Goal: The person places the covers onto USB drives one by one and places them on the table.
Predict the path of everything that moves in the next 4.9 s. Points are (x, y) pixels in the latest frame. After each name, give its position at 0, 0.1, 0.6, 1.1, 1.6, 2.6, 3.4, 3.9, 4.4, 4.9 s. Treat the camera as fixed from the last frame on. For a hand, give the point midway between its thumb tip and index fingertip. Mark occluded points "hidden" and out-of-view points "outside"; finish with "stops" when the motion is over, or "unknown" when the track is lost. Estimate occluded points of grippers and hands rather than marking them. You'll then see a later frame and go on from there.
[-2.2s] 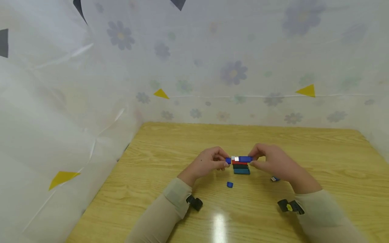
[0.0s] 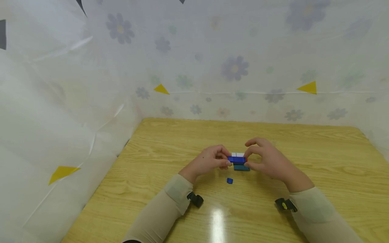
dark blue USB cap: (230, 159) (231, 159) (233, 159) (240, 173) stops
dark blue USB drive: (239, 160) (239, 159) (240, 160) (247, 172) stops
left hand: (233, 160) (232, 160) (233, 159) (230, 157) (231, 159) (231, 166) (229, 182) (229, 178) (226, 180) (226, 181)
right hand: (247, 162) (247, 162) (248, 164) (255, 173) (255, 174) (265, 161) (268, 160) stops

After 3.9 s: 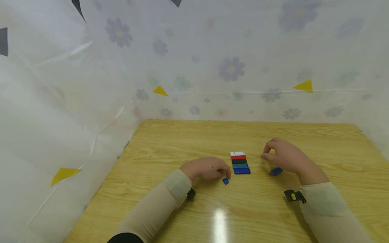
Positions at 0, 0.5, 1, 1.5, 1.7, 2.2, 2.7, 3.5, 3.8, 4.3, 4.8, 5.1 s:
bright blue USB cap: (226, 181) (224, 180) (224, 178) (228, 171) (228, 167) (229, 164) (228, 162) stops
bright blue USB drive: (277, 171) (277, 171) (277, 171) (277, 171) (277, 171) (277, 171) (275, 172) (275, 171) (271, 163) (249, 156) (241, 160) (240, 161)
left hand: (228, 177) (225, 179) (225, 179) (229, 171) (230, 167) (231, 164) (230, 163) stops
right hand: (265, 158) (263, 158) (265, 157) (272, 158) (278, 162) (282, 171) (281, 171) (282, 171) (278, 164) (255, 159) (247, 161) (246, 162)

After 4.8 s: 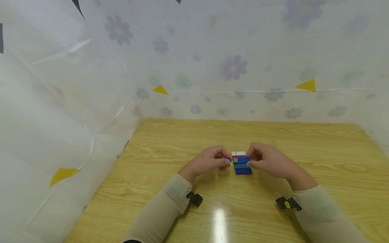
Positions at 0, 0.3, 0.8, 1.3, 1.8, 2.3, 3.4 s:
bright blue USB cap: (229, 160) (230, 161) (230, 161) (231, 160) (230, 157) (230, 156) (242, 177)
bright blue USB drive: (243, 161) (241, 161) (241, 161) (239, 161) (238, 158) (238, 156) (248, 178)
right hand: (249, 162) (248, 162) (248, 162) (245, 162) (243, 160) (243, 159) (256, 179)

